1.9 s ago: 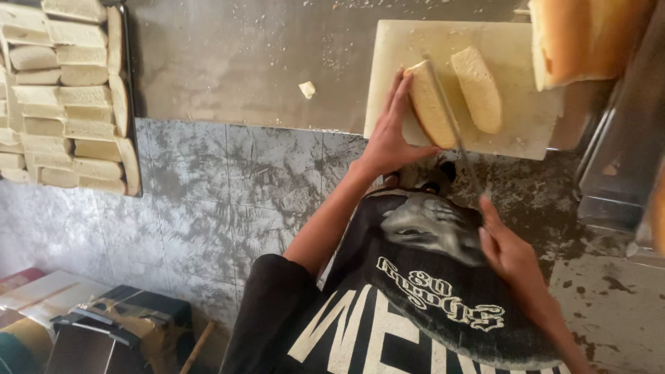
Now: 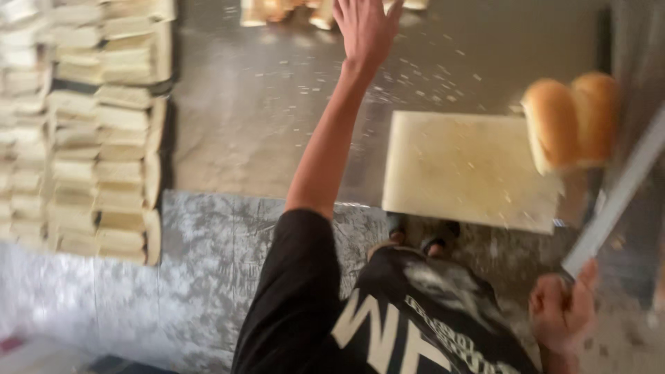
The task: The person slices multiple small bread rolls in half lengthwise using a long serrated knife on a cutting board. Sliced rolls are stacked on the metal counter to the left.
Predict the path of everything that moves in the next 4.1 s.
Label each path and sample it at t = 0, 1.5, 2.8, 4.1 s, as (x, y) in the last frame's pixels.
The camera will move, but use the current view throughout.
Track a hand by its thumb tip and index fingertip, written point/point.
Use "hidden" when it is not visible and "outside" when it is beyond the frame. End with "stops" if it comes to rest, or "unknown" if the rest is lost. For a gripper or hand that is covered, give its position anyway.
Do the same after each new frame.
long serrated knife: (618, 197) (478, 179) (449, 180) (639, 189)
bread roll: (551, 125) (471, 167) (451, 171) hidden
left hand: (398, 4)/outside (474, 198)/(448, 126) (453, 217)/(457, 149) unknown
right hand: (551, 279)/(583, 253) (494, 263)/(500, 226) (480, 269)/(477, 229) (564, 297)/(579, 288)

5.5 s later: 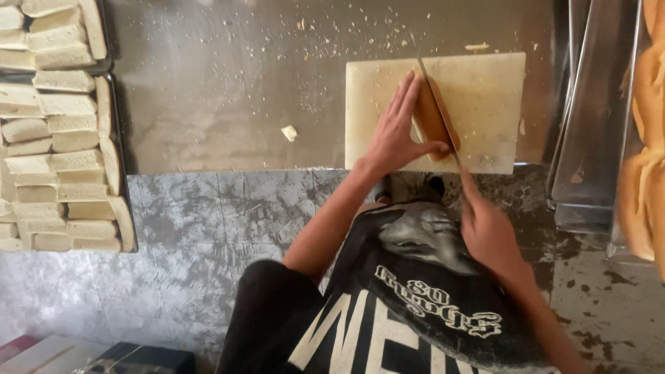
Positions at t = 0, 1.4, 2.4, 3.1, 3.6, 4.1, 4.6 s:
long serrated knife: (441, 114) (408, 108) (557, 137) (638, 197) hidden hidden hidden
bread roll: (435, 118) (412, 119) (454, 117) outside hidden hidden hidden
bread roll: hidden hidden hidden hidden (604, 155) outside (658, 127)
left hand: (444, 149)/(417, 75) (425, 162)/(387, 87) (433, 142)/(462, 108) outside (541, 224)/(643, 159) outside (657, 231)/outside
right hand: (462, 202)/(464, 161) (434, 184)/(434, 146) (525, 247)/(545, 222) (590, 270)/(648, 251) outside outside outside

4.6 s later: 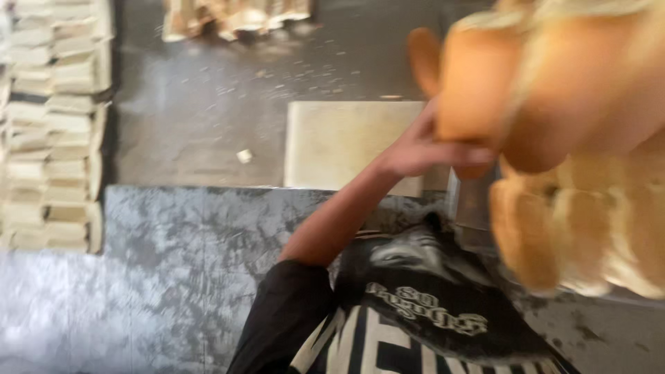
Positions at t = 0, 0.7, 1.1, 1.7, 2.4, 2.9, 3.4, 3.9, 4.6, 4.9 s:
long serrated knife: hidden (434, 131) (415, 95) (425, 133) (425, 145) (399, 127) (406, 131) (395, 137) (393, 116) (397, 130)
bread roll: (476, 91) (324, 134) (328, 141) (341, 136) (334, 129) (353, 127) (361, 126) (370, 126) (372, 131) (368, 117)
bread roll: (551, 99) (331, 105) (343, 99) (353, 99) (350, 108) (361, 96) (351, 93) (345, 75) stops
bread roll: (618, 83) (365, 111) (371, 101) (392, 110) (390, 66) stops
bread roll: (546, 90) (407, 120) (408, 118) (430, 119) (435, 137) (432, 94) stops
bread roll: (598, 85) (426, 105) (455, 66) stops
left hand: (470, 156)/(478, 131) (371, 151)/(337, 113) (419, 156)/(405, 105) (413, 157)/(398, 101) (379, 177)/(367, 109) (394, 162)/(370, 106) (390, 148)/(362, 100) (381, 137)/(355, 99) (369, 137)/(387, 120) (377, 149)/(353, 99)
right hand: (576, 113)/(589, 67) (443, 222)/(457, 195) (425, 169)/(430, 137) (441, 229)/(448, 196) (445, 214)/(450, 181) (427, 210)/(425, 177) (428, 203)/(428, 169) (423, 219)/(421, 186) (425, 188)/(425, 160) (427, 213)/(427, 181)

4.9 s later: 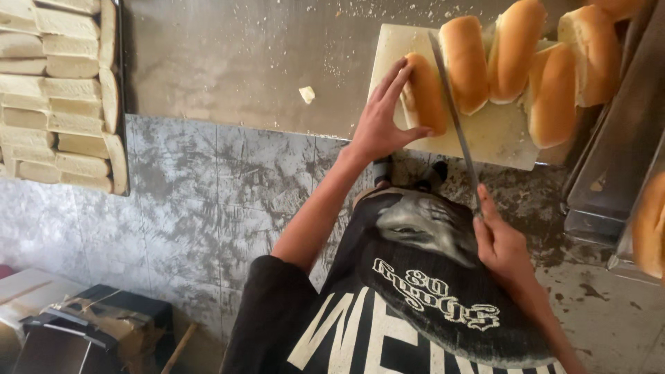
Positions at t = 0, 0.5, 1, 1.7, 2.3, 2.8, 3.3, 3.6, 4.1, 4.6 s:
long serrated knife: (455, 114) (428, 89) (441, 106) (431, 124) (436, 131) (452, 175) (570, 132) (560, 79) (500, 101) (444, 97)
bread roll: (424, 96) (411, 85) (406, 86) (375, 99) (384, 104) (372, 121) (276, 11) outside outside outside
bread roll: (464, 64) (464, 64) (464, 64) (464, 64) (464, 64) (464, 64) (464, 64) (464, 64) (450, 109) (438, 103)
left hand: (428, 137)/(408, 67) (435, 134)/(407, 64) (440, 134)/(413, 64) (419, 145)/(384, 67) (434, 156)/(439, 85) (380, 117)/(419, 87) (345, 11)/outside (383, 7)/outside (455, 99)/(431, 59) (447, 141)/(424, 64)
right hand: (476, 223)/(484, 186) (449, 174)/(450, 134) (465, 202)/(469, 166) (467, 234)/(470, 196) (459, 213)/(462, 175) (502, 269)/(501, 237) (527, 205)/(562, 176) (516, 213)/(544, 179) (497, 218)/(516, 181) (466, 205)/(472, 164)

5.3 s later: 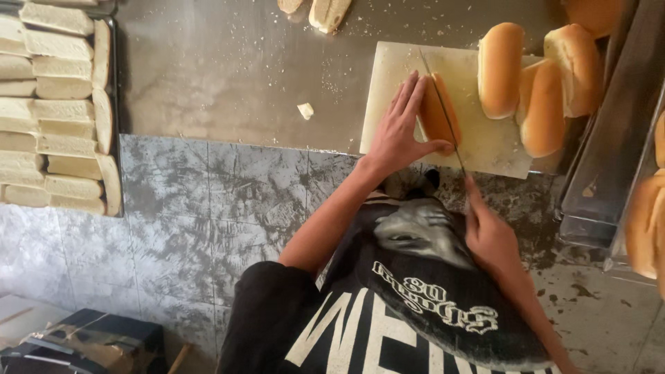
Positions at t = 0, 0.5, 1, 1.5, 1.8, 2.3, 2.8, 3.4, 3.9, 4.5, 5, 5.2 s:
long serrated knife: (444, 114) (447, 134) (412, 93) (438, 132) (480, 139) (577, 156) (605, 105) (508, 98) (462, 115) (448, 82) (459, 149) (427, 101)
bread roll: (439, 114) (441, 117) (420, 117) (440, 124) (446, 124) (304, 7) (336, 12) stops
bread roll: (500, 70) (500, 70) (500, 70) (500, 70) (500, 70) (500, 70) (509, 77) (449, 116) (470, 108) (464, 106) (440, 109) (440, 111)
left hand: (450, 146)/(422, 73) (435, 151)/(408, 79) (429, 157)/(400, 87) (430, 160)/(443, 101) (412, 136)/(454, 102) (322, 3)/outside (502, 49)/(466, 22) (436, 130)/(419, 126) (465, 144)/(445, 68) (462, 145)/(443, 70) (439, 151)/(418, 82) (437, 150)/(418, 81)
right hand: (466, 212)/(470, 176) (475, 231)/(479, 195) (444, 184)/(444, 148) (462, 213)/(461, 178) (510, 261)/(517, 238) (527, 218)/(565, 190) (525, 222)/(562, 192) (505, 223)/(527, 185) (478, 218)/(482, 181) (466, 186)/(474, 148) (480, 255)/(490, 221) (454, 198)/(457, 158)

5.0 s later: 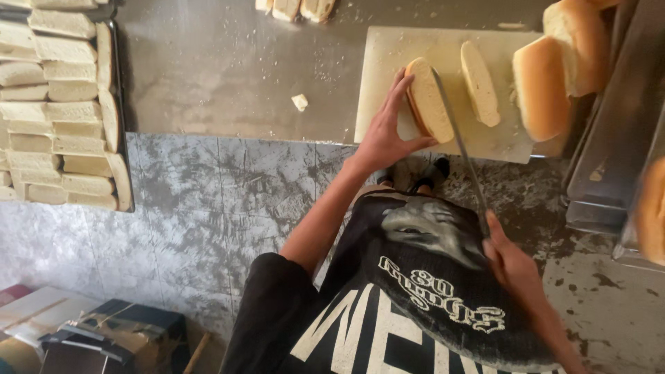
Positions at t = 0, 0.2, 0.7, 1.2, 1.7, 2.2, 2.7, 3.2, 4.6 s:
long serrated knife: (459, 140) (424, 91) (435, 102) (495, 115) (576, 132) (644, 110) (569, 93) (462, 127) (452, 127)
bread roll: (429, 101) (431, 102) (440, 103) (450, 113) outside outside stops
bread roll: (541, 88) (541, 88) (541, 88) (541, 88) (541, 88) (544, 95) (436, 83) (449, 90) (433, 95)
left hand: (437, 143)/(413, 72) (435, 142)/(412, 72) (445, 147)/(457, 87) (426, 132)/(461, 96) outside (544, 79)/(505, 47) (421, 98)/(400, 85) (446, 142)/(426, 52) (440, 135)/(424, 54)
right hand: (483, 249)/(492, 214) (454, 191)/(455, 149) (461, 195)/(462, 162) (516, 257)/(519, 239) (531, 207)/(567, 176) (556, 218)/(598, 191) (536, 207)/(563, 172) (482, 237)/(492, 199) (474, 226)/(479, 189)

